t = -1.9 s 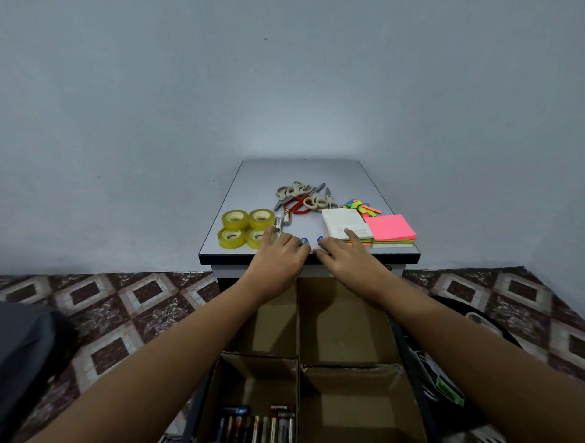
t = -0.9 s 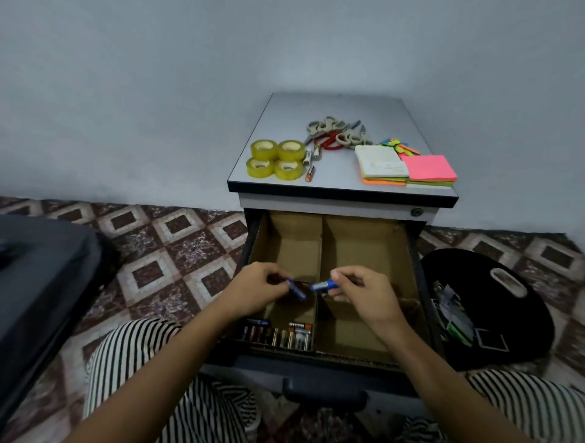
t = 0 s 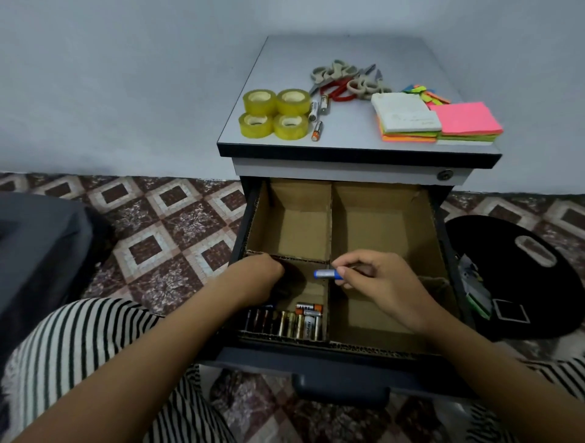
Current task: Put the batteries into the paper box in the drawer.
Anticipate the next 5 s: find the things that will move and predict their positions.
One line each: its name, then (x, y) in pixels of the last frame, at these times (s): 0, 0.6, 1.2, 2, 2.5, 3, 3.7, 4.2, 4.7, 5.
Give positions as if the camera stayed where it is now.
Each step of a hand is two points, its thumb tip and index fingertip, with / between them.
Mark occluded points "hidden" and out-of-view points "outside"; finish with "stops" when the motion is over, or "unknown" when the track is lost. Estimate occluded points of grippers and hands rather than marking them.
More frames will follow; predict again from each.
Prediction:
blue battery: (285, 291) (286, 299) hidden hidden (264, 299) stops
blue battery: (327, 273) (322, 275) (321, 273) (265, 291) stops
left hand: (271, 283)/(277, 278) (280, 293)/(302, 289) (276, 291)/(286, 290) (256, 225)/(248, 202) (255, 225)/(248, 201) (255, 224)/(247, 200) (260, 228)/(257, 209) (310, 111)/(312, 100) (319, 119)/(311, 113) (325, 122)/(319, 106)
right hand: (337, 272)/(327, 266) (333, 272)/(323, 267) (330, 269)/(323, 265) (272, 291)/(267, 291) (278, 288)/(266, 284) (286, 294)/(275, 297) (265, 265)/(261, 259) (331, 115)/(329, 117) (327, 111)/(322, 115) (331, 108)/(328, 101)

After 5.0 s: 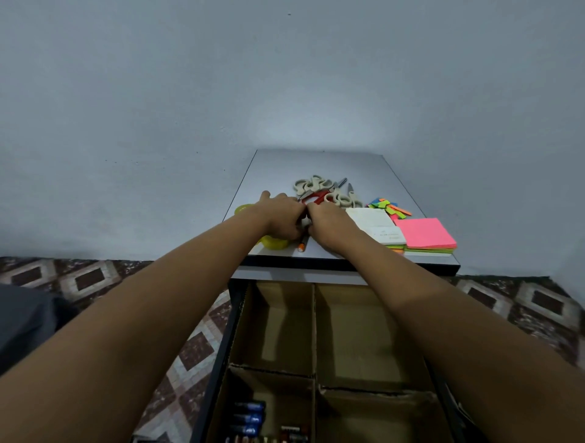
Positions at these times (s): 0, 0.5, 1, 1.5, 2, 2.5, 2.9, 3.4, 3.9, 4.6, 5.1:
white battery: hidden hidden (309, 272) (288, 405) (290, 416) (301, 421) (295, 427) stops
gold battery: (313, 217) (319, 217) (345, 271) (307, 406) (302, 400) (303, 401) (304, 396) (290, 410) (299, 411) (294, 418) (294, 418)
left hand: (307, 231)/(302, 216) (309, 217)/(313, 197) (318, 277)/(323, 262) (285, 416)/(294, 386) (287, 412)/(286, 412) (293, 417)/(292, 419) (303, 414)/(311, 397) (282, 412)/(279, 404) (286, 408)/(291, 402) (298, 333)/(303, 325) (300, 253)/(306, 246)
right hand: (312, 220)/(309, 213) (329, 212)/(324, 206) (358, 263)/(353, 257) (312, 402)/(304, 395) (312, 394)/(302, 386) (312, 394)/(303, 385) (311, 390)/(303, 383) (310, 394)/(302, 387) (311, 393)/(302, 387) (313, 315)/(307, 302) (305, 252)/(304, 238)

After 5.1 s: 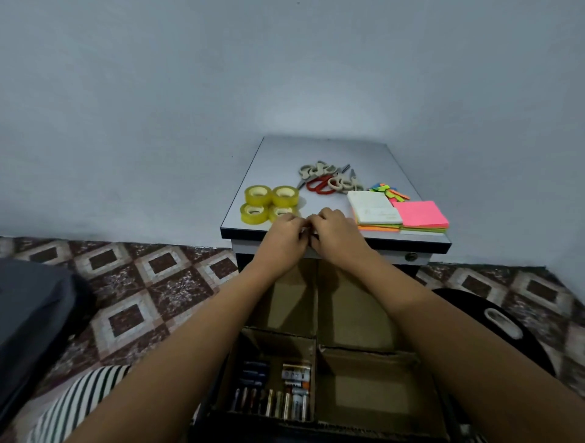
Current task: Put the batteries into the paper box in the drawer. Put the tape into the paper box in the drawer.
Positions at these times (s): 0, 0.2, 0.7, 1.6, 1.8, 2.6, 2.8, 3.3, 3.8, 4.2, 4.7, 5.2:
orange and silver battery: (308, 229) (309, 231) (314, 252) (301, 363) (302, 364) (302, 367) (301, 367) (301, 369) (297, 359) stops
yellow tape roll: (259, 194) (259, 194) (259, 194) (259, 194) (259, 194) (259, 194) (259, 194) (259, 194) (259, 194) (265, 194) (264, 196) (266, 247)
yellow tape roll: (285, 195) (285, 195) (285, 195) (285, 195) (285, 195) (285, 195) (285, 195) (285, 195) (285, 195) (285, 194) (287, 196) (300, 243)
left hand: (304, 229)/(310, 224) (306, 233)/(311, 225) (307, 254)/(309, 246) (294, 361)/(292, 355) (291, 359)/(292, 353) (288, 361)/(288, 356) (290, 360)/(290, 358) (295, 356)/(293, 357) (265, 219)/(269, 213) (268, 198)/(265, 188) (263, 203)/(262, 196) (268, 260)/(264, 247)
right hand: (309, 228)/(308, 217) (312, 229)/(310, 222) (315, 251)/(311, 243) (307, 355)/(301, 349) (307, 355)/(301, 349) (310, 356)/(303, 351) (309, 357)/(301, 350) (306, 356)/(298, 349) (300, 221)/(298, 214) (287, 203)/(289, 191) (290, 202)/(295, 199) (303, 253)/(305, 245)

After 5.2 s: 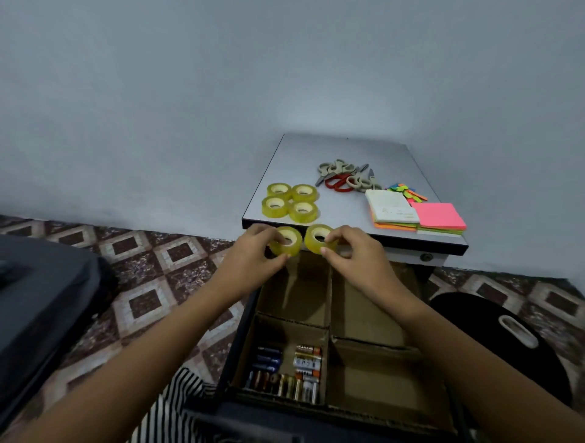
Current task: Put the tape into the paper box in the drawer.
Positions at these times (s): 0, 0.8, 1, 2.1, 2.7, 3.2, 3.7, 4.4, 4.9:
yellow tape roll: (286, 240) (312, 307) (313, 313) (312, 325) stops
yellow tape roll: (319, 237) (331, 296) (332, 297) (292, 290) (287, 317) stops
yellow tape roll: (275, 206) (275, 206) (275, 206) (275, 206) (275, 206) (275, 206) (275, 206) (279, 206) (293, 245)
yellow tape roll: (303, 211) (303, 211) (303, 211) (303, 211) (303, 211) (303, 211) (303, 211) (302, 213) (323, 235)
left hand: (287, 253)/(283, 240) (315, 310)/(308, 305) (314, 319)/(305, 315) (268, 289)/(258, 269) (267, 287)/(258, 272) (266, 287)/(257, 272) (254, 273)/(255, 263) (277, 212)/(273, 209) (292, 254)/(292, 244)
right hand: (322, 248)/(324, 241) (330, 311)/(333, 301) (330, 311)/(333, 301) (300, 300)/(297, 293) (293, 320)/(283, 316) (285, 314)/(276, 309) (289, 244)/(288, 247) (299, 218)/(304, 211) (321, 246)/(323, 236)

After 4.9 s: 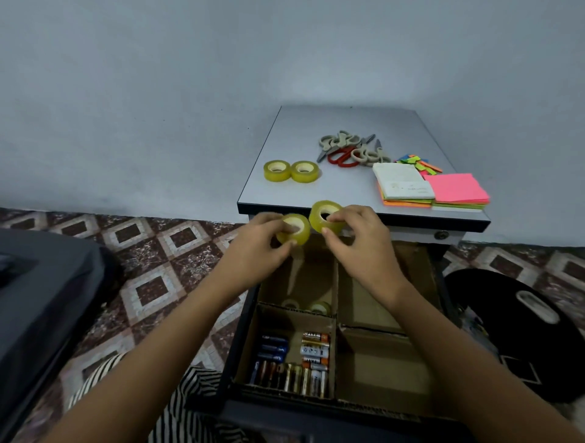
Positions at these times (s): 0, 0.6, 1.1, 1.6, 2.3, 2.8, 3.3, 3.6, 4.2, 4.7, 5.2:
yellow tape roll: (293, 229) (322, 281) (322, 289) stops
yellow tape roll: (326, 216) (358, 286) (357, 286) (351, 289) (293, 275) (291, 283) stops
yellow tape roll: (277, 170) (277, 170) (277, 170) (277, 170) (277, 170) (277, 170) (277, 170) (277, 170) (278, 171) (282, 190) (298, 272)
yellow tape roll: (304, 171) (304, 171) (304, 171) (304, 171) (304, 171) (304, 171) (304, 171) (304, 171) (304, 173) (313, 189) (341, 276)
left hand: (294, 239)/(293, 228) (319, 286)/(321, 283) (314, 292)/(319, 286) (284, 263)/(289, 249) (270, 275)/(257, 251) (270, 274)/(258, 251) (269, 276)/(258, 253) (265, 259)/(258, 240) (275, 184)/(274, 164) (279, 198)/(274, 186) (299, 284)/(301, 270)
right hand: (324, 229)/(326, 217) (353, 304)/(357, 288) (351, 305)/(357, 289) (348, 306)/(351, 290) (293, 278)/(291, 269) (302, 289)/(299, 291) (286, 275)/(285, 275) (285, 237)/(283, 235) (304, 190)/(305, 167) (309, 194)/(315, 185) (334, 292)/(336, 284)

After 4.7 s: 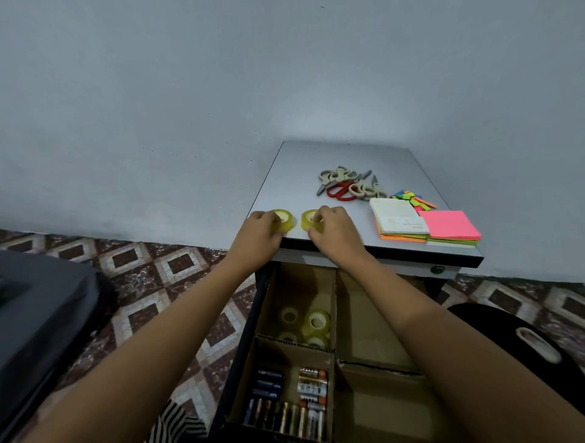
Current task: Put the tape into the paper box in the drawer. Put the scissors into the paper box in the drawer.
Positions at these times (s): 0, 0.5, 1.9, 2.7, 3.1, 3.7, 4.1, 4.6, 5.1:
yellow tape roll: (282, 220) (296, 302) (318, 301) stops
yellow tape roll: (313, 220) (339, 307) (335, 320) (290, 297) stops
left hand: (280, 228)/(276, 216) (298, 314)/(299, 301) (291, 306)/(287, 280) (267, 306)/(257, 278) (266, 307)/(256, 278) (269, 309)/(262, 279) (306, 294)/(307, 276) (353, 201)/(354, 190) (338, 182)/(329, 182)
right hand: (309, 225)/(315, 217) (332, 324)/(335, 315) (329, 337)/(332, 325) (294, 303)/(288, 284) (291, 303)/(288, 285) (326, 282)/(324, 268) (386, 259)/(384, 245) (400, 205)/(398, 197) (352, 188)/(362, 180)

